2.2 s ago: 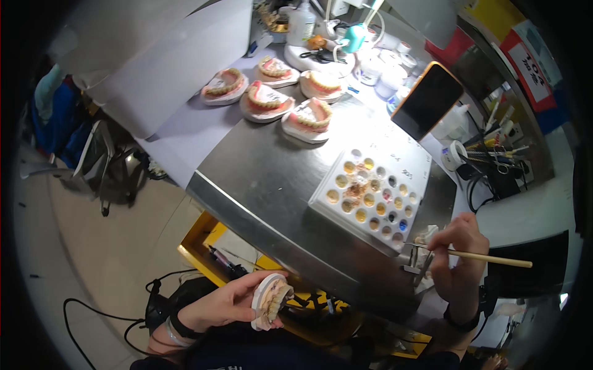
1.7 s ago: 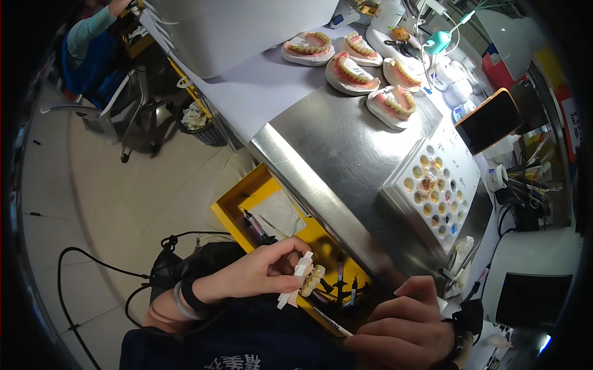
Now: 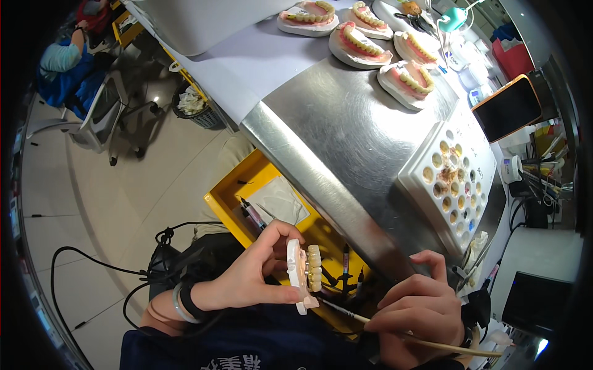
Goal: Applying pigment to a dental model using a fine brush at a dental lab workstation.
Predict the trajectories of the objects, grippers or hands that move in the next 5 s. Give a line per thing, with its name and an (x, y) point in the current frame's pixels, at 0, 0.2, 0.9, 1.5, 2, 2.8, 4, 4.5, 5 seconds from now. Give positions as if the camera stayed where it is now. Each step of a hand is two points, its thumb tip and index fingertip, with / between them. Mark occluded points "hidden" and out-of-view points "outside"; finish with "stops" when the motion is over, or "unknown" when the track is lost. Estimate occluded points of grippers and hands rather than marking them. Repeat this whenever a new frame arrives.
dental model with white base and teeth: (303, 274) (305, 274) (309, 283) (307, 285) (310, 274) (311, 276) hidden (310, 280) (309, 280)
fine brush with wooden handle: (408, 337) (412, 343) (349, 333) (365, 335) (398, 332) (403, 326) (408, 322) (368, 332) (368, 337)
left hand: (305, 299)/(301, 242) (304, 296)/(302, 242) (310, 282)/(321, 260) (309, 288)/(320, 261) (304, 290)/(309, 242) (307, 297)/(305, 245) unknown
right hand: (385, 323)/(375, 321) (385, 331)/(377, 332) (360, 342)/(353, 334) (364, 333)/(356, 332) (387, 326)/(381, 323) (386, 321)/(377, 317) (387, 318)/(380, 323) (377, 337)/(369, 333) (364, 342)/(363, 342)

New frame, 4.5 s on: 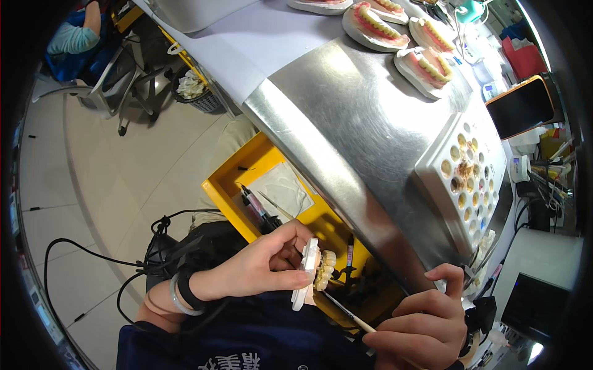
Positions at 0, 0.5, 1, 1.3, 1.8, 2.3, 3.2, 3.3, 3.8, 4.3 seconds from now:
dental model with white base and teeth: (312, 272) (312, 272) (311, 286) (310, 287) (312, 284) (311, 284) (303, 268) (303, 267) (311, 271) (317, 274)
fine brush with wooden handle: (375, 333) (373, 337) (371, 342) (367, 342) (371, 339) (376, 337) (515, 297) (516, 295) (517, 284) (402, 342)
left hand: (310, 279)/(311, 246) (310, 276)/(312, 248) (311, 293)/(329, 259) (311, 297)/(329, 261) (307, 298)/(324, 257) (308, 297)/(323, 256) (295, 244)/(330, 248) (294, 244)/(329, 246) (301, 294)/(329, 245) (309, 286)/(330, 237)
right hand: (384, 338)/(376, 334) (368, 342)/(367, 342) (384, 345)/(374, 345) (377, 346)/(370, 344) (382, 344)/(377, 339) (385, 341)/(379, 339) (503, 282)/(504, 281) (502, 278)/(503, 277) (504, 270)/(505, 271) (420, 350)/(416, 352)

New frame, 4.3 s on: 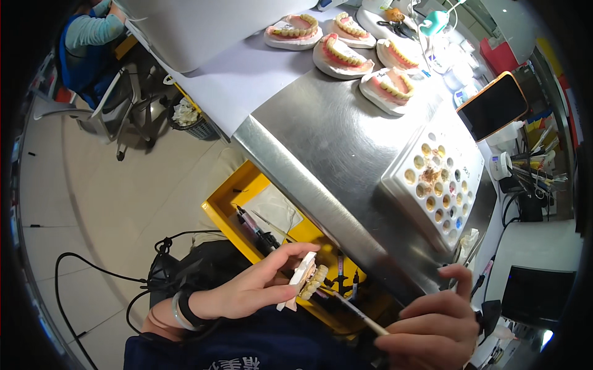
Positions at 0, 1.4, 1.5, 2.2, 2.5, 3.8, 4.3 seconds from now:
dental model with white base and teeth: (305, 278) (307, 288) (307, 288) (307, 288) (294, 255) (241, 265) (302, 295)
fine brush with wooden handle: (379, 329) (362, 330) (361, 332) (369, 335) (407, 332) (328, 290) (366, 296)
left hand: (297, 288)/(315, 246) (296, 309)/(319, 258) (296, 311)/(320, 259) (295, 312)/(321, 262) (285, 265)/(301, 228) (213, 274)/(245, 219) (293, 324)/(300, 257)
right hand: (397, 337)/(393, 338) (375, 339)/(368, 334) (372, 340)/(366, 335) (377, 343)/(372, 338) (407, 337)/(400, 329) (320, 287)/(326, 282) (319, 311)/(316, 306)

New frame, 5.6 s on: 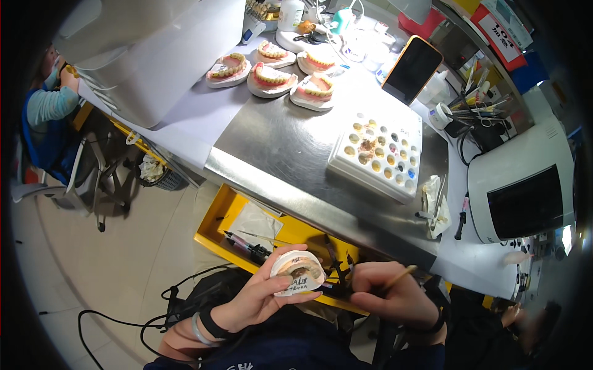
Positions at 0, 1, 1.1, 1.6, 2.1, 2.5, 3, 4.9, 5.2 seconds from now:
dental model with white base and teeth: (298, 274) (294, 260) (290, 258) (281, 262) (275, 263) (274, 262) (275, 262) hidden (271, 264)
fine brush with wooden handle: (391, 283) (471, 197) (469, 197) (464, 247) (321, 289) (316, 286) (318, 288) (324, 292) (318, 288)
left hand: (287, 272)/(304, 248) (306, 273)/(307, 247) (306, 272)/(304, 244) (303, 268)/(293, 239) (295, 266)/(286, 236) (292, 261)/(284, 232) (291, 262)/(285, 233) unknown
right hand: (349, 302)/(364, 302) (449, 199)/(450, 198) (449, 199)/(449, 198) (437, 245)/(428, 238) (314, 284)/(302, 278) (311, 279)/(302, 278) (305, 284)/(301, 283) (313, 289)/(301, 282) (308, 286)/(300, 281)

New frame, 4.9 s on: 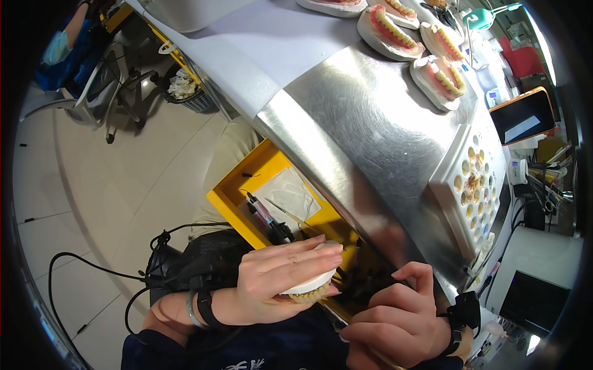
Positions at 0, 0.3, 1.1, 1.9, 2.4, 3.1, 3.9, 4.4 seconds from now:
dental model with white base and teeth: hidden (309, 284) (311, 286) (311, 287) (311, 285) (329, 269) (322, 273) (316, 272)
fine brush with wooden handle: (369, 347) (366, 342) (369, 344) (358, 333) (369, 339) (519, 303) (514, 293) (384, 344)
right hand: (355, 335)/(349, 329) (352, 333)/(349, 330) (358, 332)/(354, 333) (362, 335)/(357, 334) (371, 340)/(366, 338) (501, 285)/(504, 283) (494, 272)/(499, 271) (381, 341)/(376, 338)

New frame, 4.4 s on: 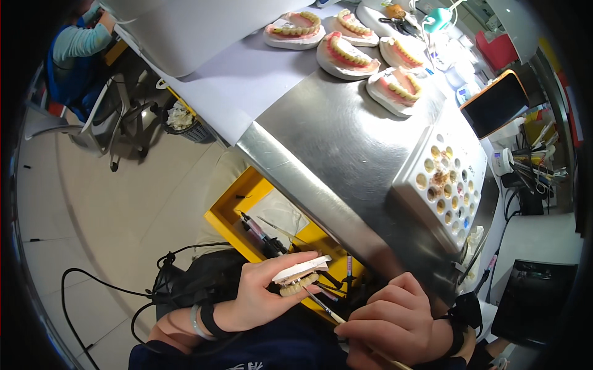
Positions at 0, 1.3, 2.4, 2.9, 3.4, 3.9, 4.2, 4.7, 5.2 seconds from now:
fine brush with wooden handle: (360, 337) (351, 323) (346, 316) (351, 321) (345, 315) (361, 322) (352, 315) (355, 315) (358, 317)
right hand: (360, 335)/(350, 330) (356, 327)/(346, 318) (355, 323)/(345, 317) (356, 325)/(350, 322) (357, 320)/(346, 317) (366, 329)/(359, 328) (358, 322)/(349, 316) (364, 319)/(352, 315) (357, 316)/(354, 322)

